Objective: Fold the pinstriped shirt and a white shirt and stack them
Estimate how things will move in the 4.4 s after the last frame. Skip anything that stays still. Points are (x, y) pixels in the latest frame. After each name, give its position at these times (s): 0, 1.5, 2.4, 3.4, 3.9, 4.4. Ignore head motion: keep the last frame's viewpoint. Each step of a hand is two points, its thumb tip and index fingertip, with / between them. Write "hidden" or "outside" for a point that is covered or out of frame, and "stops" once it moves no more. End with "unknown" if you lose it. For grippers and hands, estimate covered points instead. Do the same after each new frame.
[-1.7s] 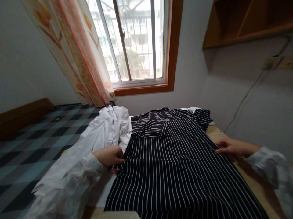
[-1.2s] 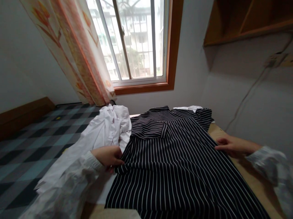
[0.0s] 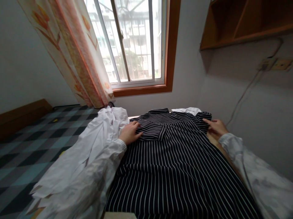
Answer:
left hand: (143, 133)/(141, 128) (174, 134)/(172, 127) (159, 131)/(154, 129) (153, 131)/(152, 126) (154, 131)/(153, 127) (145, 123)/(140, 122)
right hand: (202, 120)/(207, 121) (184, 130)/(182, 129) (183, 127)/(182, 123) (182, 112)/(183, 111) (182, 115)/(184, 118) (182, 122)/(186, 125)

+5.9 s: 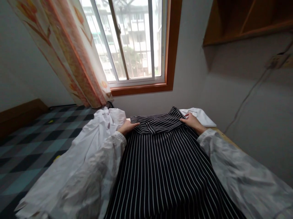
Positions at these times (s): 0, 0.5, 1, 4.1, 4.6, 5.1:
black pinstriped shirt: (163, 152) (170, 155) (172, 156) (171, 158) (172, 168) (170, 166)
left hand: (142, 124)/(138, 123) (141, 143)/(136, 144) (134, 149)/(129, 151) (140, 132)/(135, 136) (137, 143)/(133, 140) (139, 131)/(132, 130)
right hand: (181, 119)/(184, 117) (192, 127)/(195, 128) (203, 136)/(203, 137) unknown

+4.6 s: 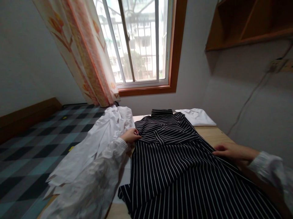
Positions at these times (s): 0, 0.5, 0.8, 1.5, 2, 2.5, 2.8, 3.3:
black pinstriped shirt: (173, 159) (171, 159) (167, 158) (166, 156) (167, 157) (168, 157) (169, 157) (178, 157)
left hand: (142, 137)/(138, 135) (143, 127)/(137, 126) (142, 126)/(138, 123) (143, 127)/(142, 124) (143, 127)/(142, 124) (142, 127)/(141, 124) (147, 123)/(145, 120) (175, 129)/(169, 127)
right hand: (210, 154)/(217, 159) (198, 135)/(206, 138) (187, 121)/(190, 121) (189, 122)/(190, 124) (186, 121)/(188, 123) (194, 119)/(195, 120) (190, 125)/(192, 126) (196, 123)/(199, 123)

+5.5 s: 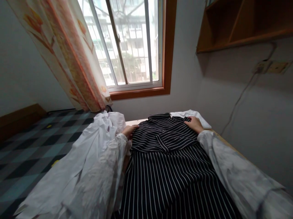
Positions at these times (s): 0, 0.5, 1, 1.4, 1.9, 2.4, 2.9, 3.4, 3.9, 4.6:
black pinstriped shirt: (167, 163) (164, 157) (164, 158) (163, 162) (168, 162) (168, 164) (166, 161) (165, 158) (171, 159) (171, 160)
left hand: (140, 127)/(137, 128) (137, 121)/(133, 119) unknown
right hand: (185, 121)/(187, 118) (186, 113)/(187, 110) (173, 130)/(172, 121) (157, 140)/(154, 131) (163, 126)/(160, 126) (159, 129)/(159, 124) (158, 127)/(158, 123) (166, 119)/(167, 117) (183, 120)/(183, 119) (186, 123)/(187, 124)

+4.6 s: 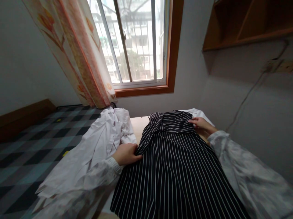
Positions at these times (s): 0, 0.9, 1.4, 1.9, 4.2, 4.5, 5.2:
black pinstriped shirt: (173, 155) (164, 155) (154, 154) (153, 156) (162, 148) (166, 153) (165, 152)
left hand: (142, 156)/(135, 155) (129, 151)/(125, 148) (118, 149)/(116, 152) (107, 153)/(104, 157) (122, 129)/(119, 131) (126, 135)/(120, 139) (123, 129)/(119, 132)
right hand: (188, 121)/(190, 121) (187, 118)/(191, 122) (171, 116)/(172, 112) (172, 115)/(172, 114) (218, 128)/(217, 126) (225, 137)/(227, 139) (226, 137)/(229, 137)

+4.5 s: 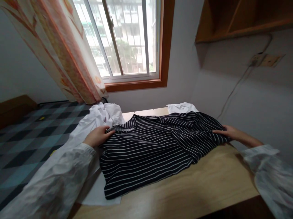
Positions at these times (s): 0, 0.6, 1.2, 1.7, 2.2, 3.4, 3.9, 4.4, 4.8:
left hand: (117, 131)/(112, 135) (114, 125)/(110, 128) (131, 136)/(130, 128) (128, 131)/(129, 122) (114, 114)/(114, 115) (126, 129)/(124, 125) unknown
right hand: (212, 128)/(214, 130) (213, 128)/(216, 128) (193, 127)/(188, 119) (191, 107)/(191, 108) (189, 103)/(189, 104) (188, 111)/(192, 109) (211, 129)/(213, 128) (217, 126)/(218, 127) (226, 142)/(227, 139)

